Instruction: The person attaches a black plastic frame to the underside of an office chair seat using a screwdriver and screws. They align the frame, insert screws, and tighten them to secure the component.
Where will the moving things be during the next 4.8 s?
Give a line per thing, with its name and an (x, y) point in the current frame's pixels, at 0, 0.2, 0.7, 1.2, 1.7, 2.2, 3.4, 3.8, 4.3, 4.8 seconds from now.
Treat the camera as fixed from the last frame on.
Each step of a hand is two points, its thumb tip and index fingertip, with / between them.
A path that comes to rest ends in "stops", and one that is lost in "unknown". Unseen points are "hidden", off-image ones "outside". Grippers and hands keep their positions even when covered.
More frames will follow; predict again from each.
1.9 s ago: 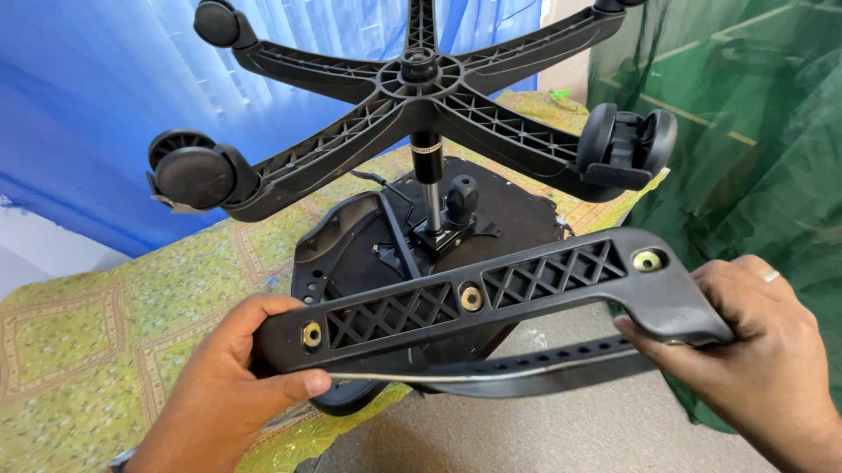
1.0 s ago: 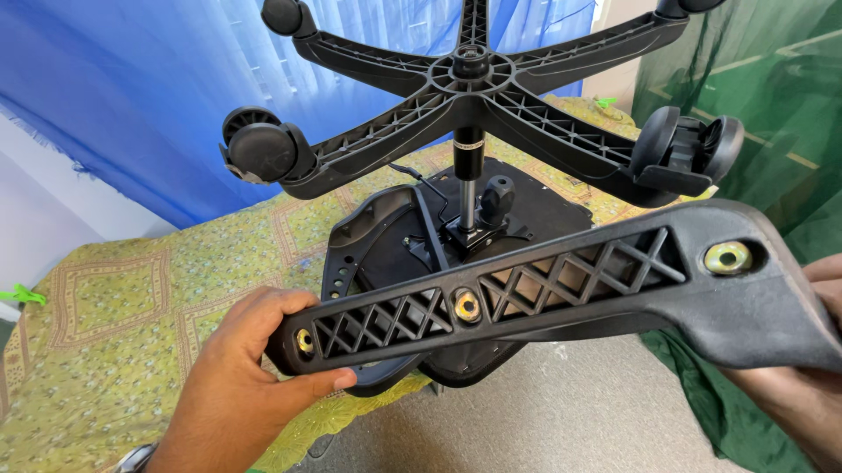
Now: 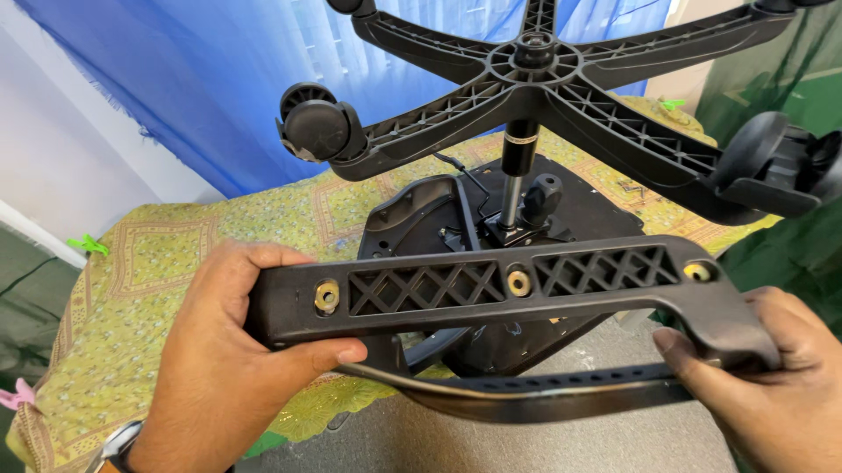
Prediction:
black armrest frame with silver trim: (513, 322) (491, 348) (380, 368) (273, 391) (198, 371) (257, 336) (276, 309) stops
black plastic armrest frame: (414, 230) (414, 230) (414, 230) (414, 230) (414, 230) (414, 230) (399, 276) (426, 330) (587, 351) outside
left hand: (357, 351)/(310, 276) (331, 375)/(308, 316) outside/(178, 461) outside outside (223, 424)/(221, 426) (349, 385)/(323, 356) (391, 398)/(393, 378) (505, 417)/(486, 376) outside/(654, 426)
right hand: (665, 341)/(689, 329) (617, 342)/(643, 331) (456, 304)/(470, 260) (381, 266)/(377, 231) (474, 278)/(477, 285) (511, 339)/(516, 349) (492, 282)/(506, 303) (529, 364)/(522, 377) (599, 412)/(592, 423) (804, 382)/(761, 411)

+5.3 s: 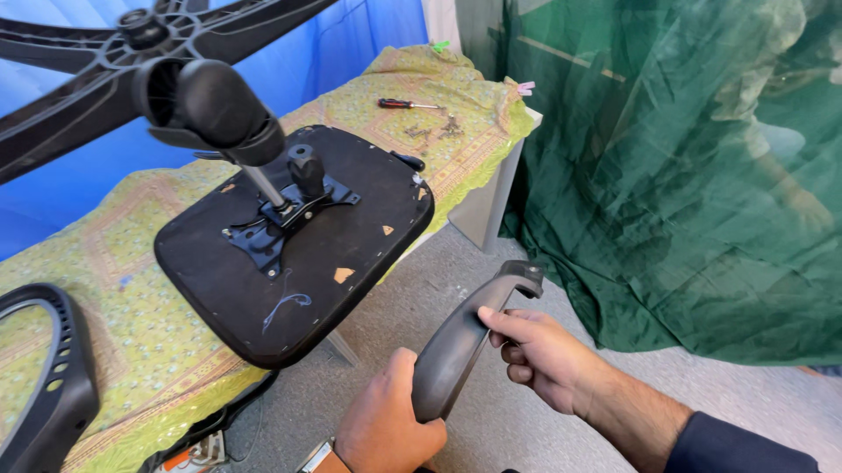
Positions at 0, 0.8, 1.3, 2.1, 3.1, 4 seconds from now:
black plastic armrest frame: (471, 342) (488, 217) (486, 173) (574, 139) (492, 169) (427, 230)
left hand: (436, 416)/(415, 368) (457, 303)/(447, 268) (441, 230)/(435, 209) (504, 212)/(494, 184) (419, 224)/(408, 195) (365, 321)/(384, 327)
right hand: (488, 311)/(499, 330) (468, 276)/(469, 292) (561, 170)/(557, 177) (570, 156)/(571, 160) (572, 138)/(573, 163) (453, 198)/(465, 207)

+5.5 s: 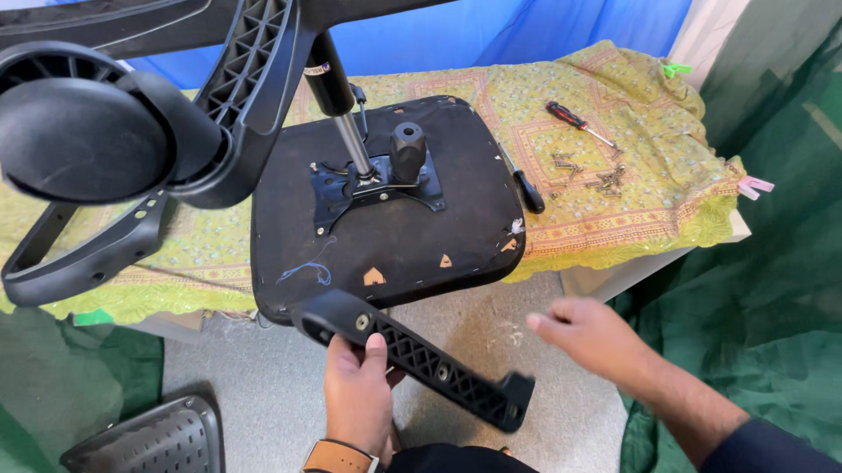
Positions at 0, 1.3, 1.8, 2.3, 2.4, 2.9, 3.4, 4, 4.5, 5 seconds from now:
black plastic armrest frame: (418, 361) (476, 333) (437, 297) (450, 283) (451, 284) (455, 284) (495, 287) (483, 314) (473, 313) (473, 318)
metal screw: hidden hidden hidden hidden hidden hidden hidden hidden (613, 287) (551, 270)
left hand: (375, 334)/(378, 324) (405, 348)/(394, 307) (383, 306)/(368, 274) (401, 297)/(389, 268) (402, 298)/(389, 269) (406, 294)/(413, 261) (454, 311)/(457, 282) (522, 292)/(531, 291) (513, 287)/(521, 268) (513, 292)/(521, 293)
right hand: (529, 320)/(552, 342) (562, 282)/(578, 263) (511, 282)/(527, 258) (510, 285)/(518, 290) (500, 286)/(511, 293) (529, 257)/(529, 274) (528, 274)/(534, 289) (553, 264)/(558, 289) (603, 297)/(582, 279) (561, 271)/(548, 264)

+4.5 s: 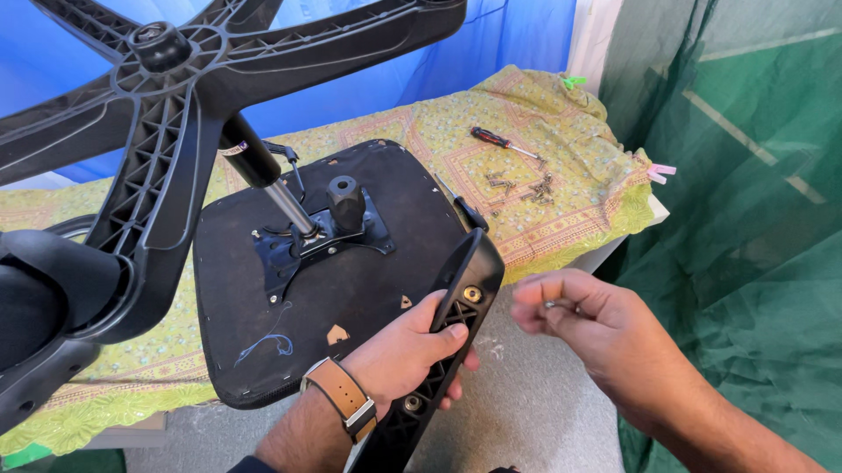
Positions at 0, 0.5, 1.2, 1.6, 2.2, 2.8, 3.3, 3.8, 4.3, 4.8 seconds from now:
black plastic armrest frame: (434, 361) (435, 367) (413, 319) (411, 322) (422, 327) (430, 317) (471, 360) (434, 383) (416, 324) (407, 320)
metal screw: (558, 306) (497, 304) (546, 184) (546, 203) (456, 313) (449, 325) hidden hidden hidden hidden
left hand: (466, 328)/(472, 304) (467, 333)/(476, 330) (428, 314)/(433, 318) (425, 319)/(430, 324) (443, 339)/(444, 334) (452, 357)/(454, 345) (483, 399)/(476, 399) (344, 456)/(338, 396) (365, 336)/(340, 315) (364, 335)/(331, 318)
right hand: (551, 318)/(529, 304) (505, 303)/(494, 298) (609, 194)/(540, 187) (622, 238)/(568, 212) (478, 326)/(462, 311) (460, 336)/(464, 320) (497, 378)/(489, 321) (541, 329)/(541, 320) (498, 265)/(498, 268) (471, 263)/(472, 268)

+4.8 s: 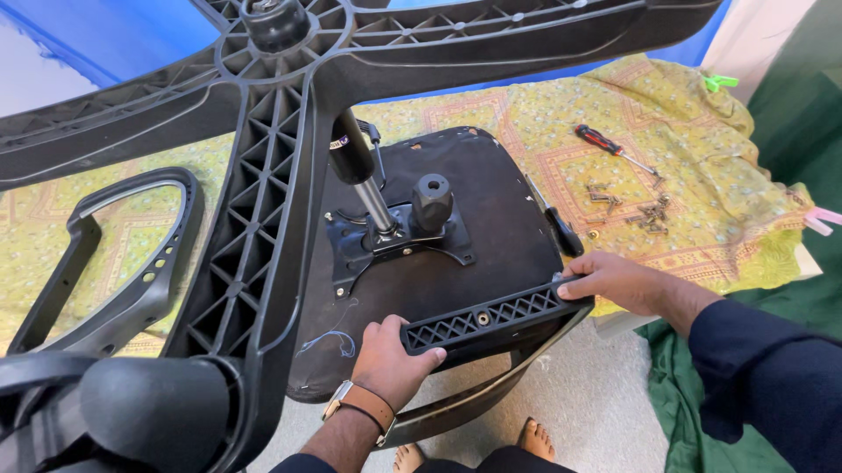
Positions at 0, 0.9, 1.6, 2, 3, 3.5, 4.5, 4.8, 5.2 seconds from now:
black plastic armrest frame: (484, 344) (495, 358) (498, 349) (490, 339) (485, 337) (491, 340) (498, 351) (493, 382) (480, 380)
left hand: (440, 356)/(405, 326) (449, 390)/(415, 350) (455, 380)/(420, 349) (445, 364)/(413, 333) (446, 356)/(408, 329) (454, 366)/(412, 340) (455, 390)/(416, 360) (444, 419)/(408, 388) (429, 415)/(393, 382)
right hand: (564, 293)/(562, 297) (575, 329)/(578, 317) (580, 308)/(581, 298) (570, 304)/(569, 296) (563, 301)/(568, 296) (571, 310)/(576, 303) (595, 296)/(595, 294) (581, 288)/(572, 298) (538, 278)/(542, 297)

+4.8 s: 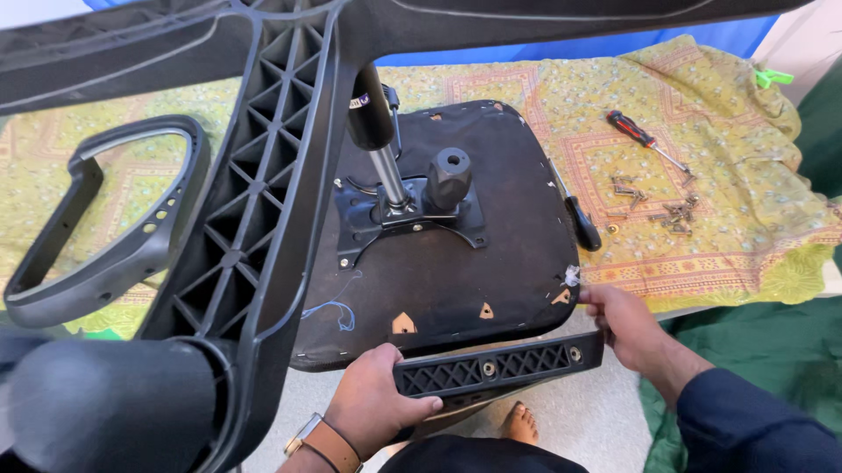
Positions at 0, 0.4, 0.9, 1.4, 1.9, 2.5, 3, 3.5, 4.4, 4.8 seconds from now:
black plastic armrest frame: (489, 372) (476, 368) (464, 373) (473, 370) (491, 364) (516, 360) (545, 360) (544, 360) (548, 365) (533, 354)
metal screw: hidden hidden hidden hidden hidden hidden (648, 304) (612, 322) hidden hidden
left hand: (435, 404)/(400, 369) (420, 400)/(386, 361) (406, 398)/(376, 361) (413, 398)/(382, 360) (431, 378)/(403, 347) (488, 384)/(475, 356) (516, 386)/(495, 362) (518, 388)/(499, 363) (517, 395)/(499, 367) (504, 365)/(492, 342)
right hand: (589, 284)/(578, 293) (546, 269)/(547, 289) (546, 281)/(542, 287) (567, 286)/(551, 301) (596, 348)/(603, 308) (579, 365)/(595, 293) (645, 307)/(649, 290) (616, 316)/(621, 313) (615, 340)/(614, 309) (614, 334)/(607, 337)

